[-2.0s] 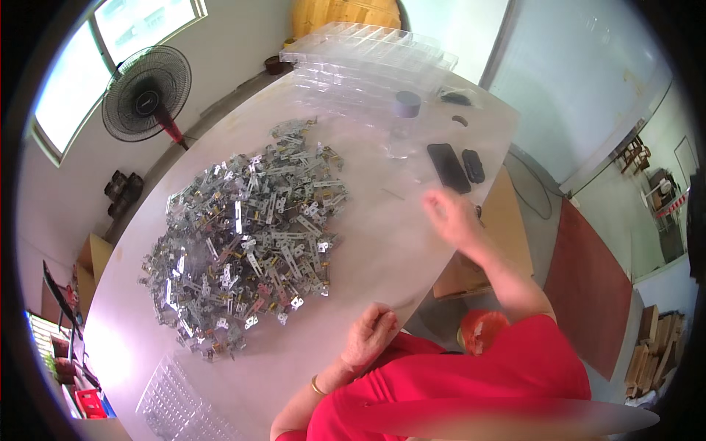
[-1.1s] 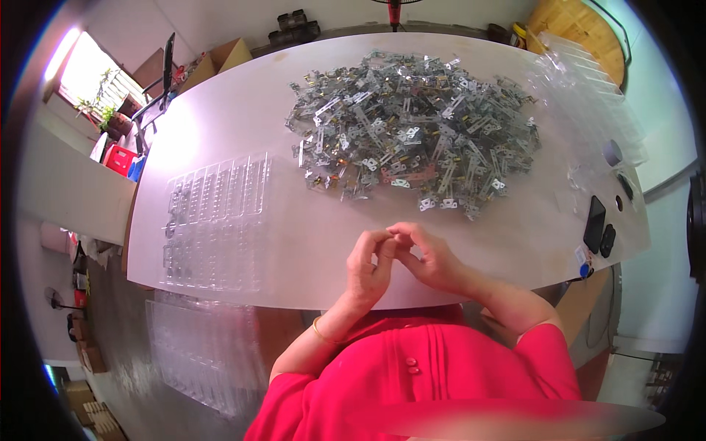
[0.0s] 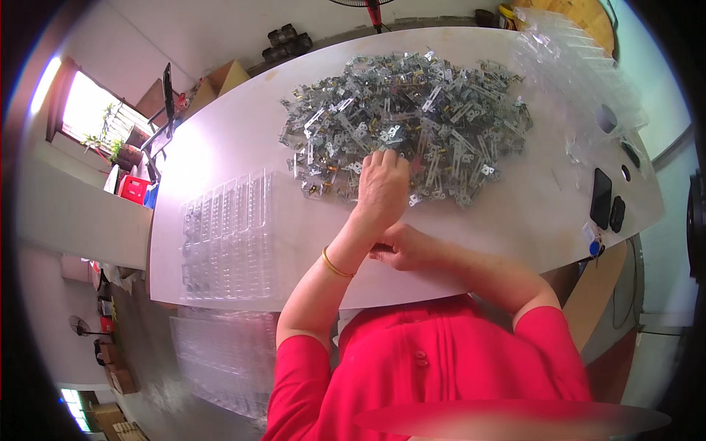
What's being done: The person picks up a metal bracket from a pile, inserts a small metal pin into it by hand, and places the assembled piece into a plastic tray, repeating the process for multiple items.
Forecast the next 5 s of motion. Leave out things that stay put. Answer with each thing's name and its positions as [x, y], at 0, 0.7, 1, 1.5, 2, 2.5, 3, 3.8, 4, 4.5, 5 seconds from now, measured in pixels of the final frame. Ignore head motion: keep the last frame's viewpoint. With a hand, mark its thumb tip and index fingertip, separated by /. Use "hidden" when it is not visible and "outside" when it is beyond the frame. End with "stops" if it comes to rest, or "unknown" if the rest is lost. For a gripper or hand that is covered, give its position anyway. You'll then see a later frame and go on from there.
small metal pin: [381, 247] [363, 256] [362, 258] [382, 219] [378, 173] [371, 190] [379, 197] [381, 189] [378, 189] [384, 194] [385, 205]
slotted metal bracket: [410, 168] [376, 163] [383, 159] [361, 172] [366, 198] [368, 195] [378, 201] [371, 199] [371, 198] [378, 203] [392, 216]
left hand: [399, 177]/[400, 172] [380, 162]/[376, 159] [376, 159]/[372, 156] [359, 155]/[357, 157] [352, 181]/[363, 184] [360, 192]/[364, 195] [369, 202]/[365, 196] [358, 193]/[364, 198] [358, 192]/[364, 198] [366, 201]/[364, 199] [381, 214]/[379, 207]
right hand: [371, 256]/[360, 247] [368, 261]/[364, 256] [368, 263]/[363, 256] [383, 227]/[381, 219] [384, 179]/[384, 174] [378, 197]/[379, 194] [384, 202]/[386, 187] [387, 197]/[389, 194] [386, 198]/[388, 195] [386, 197]/[389, 193] [391, 196]/[391, 202]

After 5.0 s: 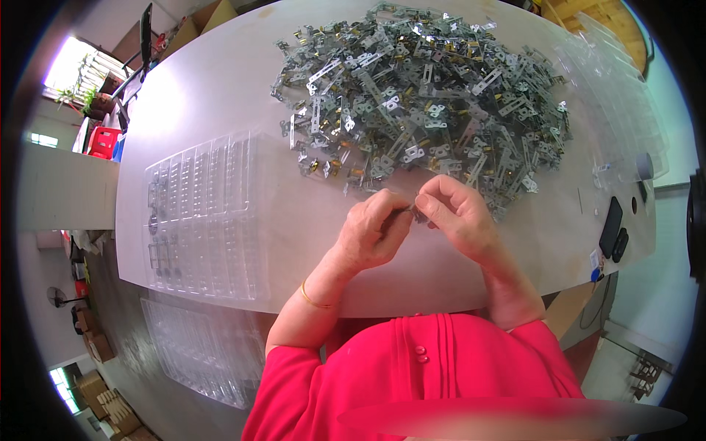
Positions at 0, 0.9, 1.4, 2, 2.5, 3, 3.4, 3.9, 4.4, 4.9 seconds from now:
small metal pin: [413, 204] [439, 179] [426, 186] [409, 190] [407, 196] [428, 177] [410, 183] [408, 184] [411, 196] [421, 184]
slotted metal bracket: [413, 213] [403, 200] [380, 191] [390, 195] [399, 194] [386, 195] [387, 192] [406, 199] [407, 217] [408, 210]
left hand: [404, 212]/[405, 205] [378, 188]/[406, 178] [358, 182]/[383, 170] [384, 186]/[394, 201] [398, 199]/[394, 197] [379, 184]/[388, 199] [372, 180]/[384, 196] [392, 201]/[393, 203] [416, 224]/[408, 216] [409, 218]/[408, 202]
right hand: [422, 196]/[419, 200] [445, 188]/[441, 184] [429, 194]/[428, 189] [418, 202]/[421, 194] [415, 203]/[419, 188] [431, 191]/[431, 188] [419, 196]/[421, 191] [427, 194]/[419, 189] [422, 201]/[419, 190] [431, 190]/[427, 186]

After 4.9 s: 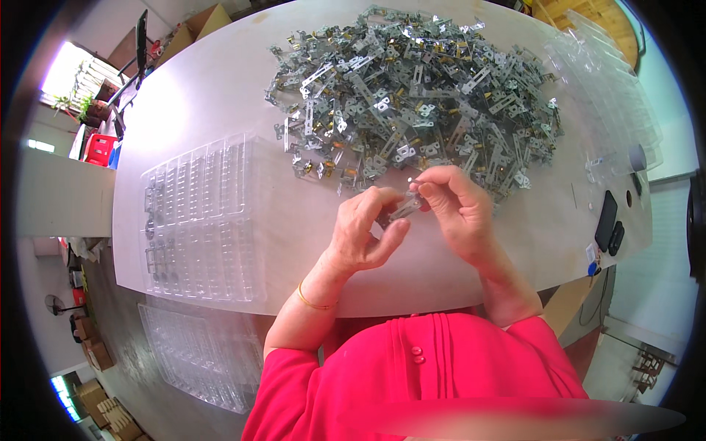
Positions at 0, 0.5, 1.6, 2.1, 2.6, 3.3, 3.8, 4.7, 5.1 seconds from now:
small metal pin: [414, 182] [428, 171] [417, 175] [445, 159] [424, 177] [365, 230] stops
slotted metal bracket: [402, 208] [401, 180] [387, 185] [426, 176] [339, 171] [154, 201] [155, 200] [151, 203] [152, 207]
left hand: [402, 216]/[401, 200] [391, 202]/[389, 186] [386, 197]/[378, 182] [423, 208]/[418, 184] [351, 177]/[340, 166] [161, 198]/[160, 201] [170, 194]/[168, 198] [151, 201]/[151, 203] [150, 206]/[151, 206]
right hand: [423, 188]/[420, 184] [432, 182]/[435, 174] [426, 183]/[426, 178] [452, 172]/[446, 162] [442, 183]/[434, 172] [377, 232]/[376, 227] stops

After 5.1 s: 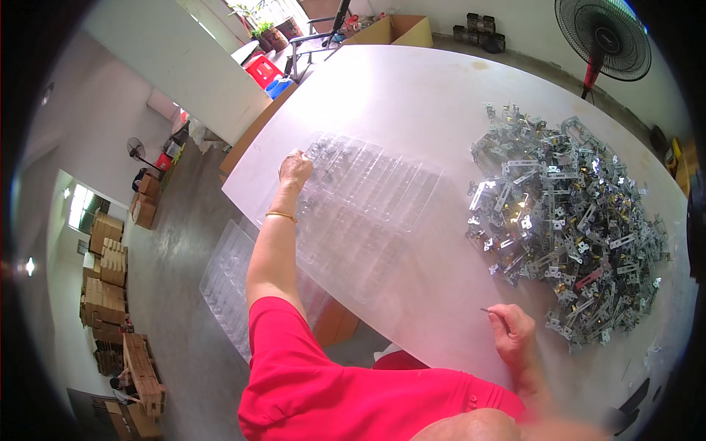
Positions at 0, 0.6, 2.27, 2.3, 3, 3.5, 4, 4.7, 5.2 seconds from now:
small metal pin: [485, 309] [485, 309] [488, 306] [487, 306] [483, 308] [481, 310] [476, 310] [471, 309] [470, 311]
left hand: [303, 155]/[303, 156] [305, 154]/[304, 155] [554, 424]/[567, 418] [558, 426]/[570, 420] outside [466, 190]/[463, 189] [499, 210]/[499, 207] [553, 254]/[556, 247] [528, 181]/[526, 179]

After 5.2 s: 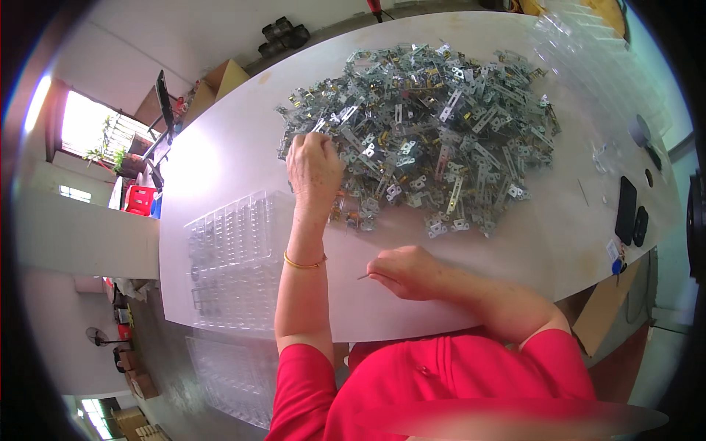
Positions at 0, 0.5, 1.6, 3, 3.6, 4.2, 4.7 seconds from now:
small metal pin: [364, 276] [366, 276] [390, 227] [403, 208] [403, 206] [397, 204] [420, 218]
slotted metal bracket: [319, 127] [313, 131] [367, 191] [398, 220] [381, 209] [398, 213] [424, 234]
left hand: [326, 141]/[326, 141] [313, 135]/[308, 128] [360, 183]/[370, 187] [394, 226]/[396, 214] [373, 209]/[378, 210] [383, 216]/[385, 209] [409, 237]/[412, 229]
right hand: [374, 278]/[376, 273] [377, 278]/[377, 273] [399, 239]/[399, 229] [412, 216]/[412, 209] [410, 217]/[413, 213] [413, 211]/[407, 206] [425, 209]/[427, 210]

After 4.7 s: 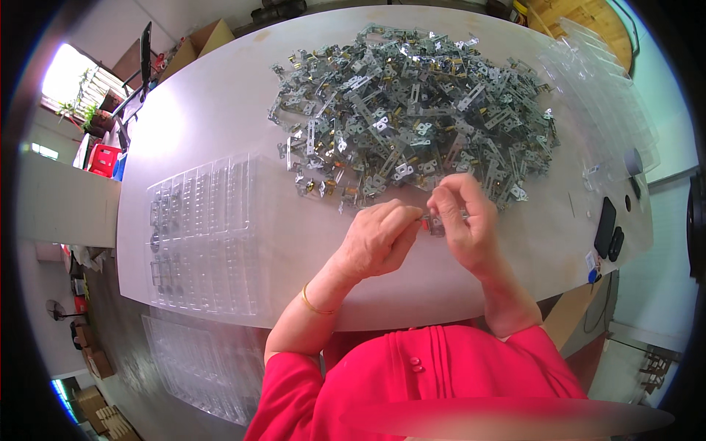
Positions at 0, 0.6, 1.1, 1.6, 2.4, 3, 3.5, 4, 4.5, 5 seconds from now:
small metal pin: [430, 203] [431, 188] [425, 188] [401, 209] [400, 210] [415, 190] [406, 198] [400, 195] [421, 201] [421, 193]
slotted metal bracket: [430, 220] [402, 195] [385, 189] [391, 201] [396, 207] [383, 196] [386, 201] [405, 212] [416, 219] [408, 212]
left hand: [413, 221]/[418, 213] [363, 181]/[403, 176] [375, 188]/[393, 167] [391, 200]/[396, 207] [389, 208]/[385, 204] [383, 197]/[389, 211] [387, 200]/[389, 209] [389, 211]/[390, 210] [405, 219]/[402, 218] [405, 212]/[402, 199]
right hand: [437, 194]/[438, 195] [432, 201]/[435, 198] [434, 198]/[431, 196] [408, 222]/[413, 214] [404, 220]/[409, 201] [424, 202]/[426, 197] [413, 210]/[416, 204] [418, 207]/[408, 200] [427, 206]/[426, 199] [428, 198]/[427, 194]

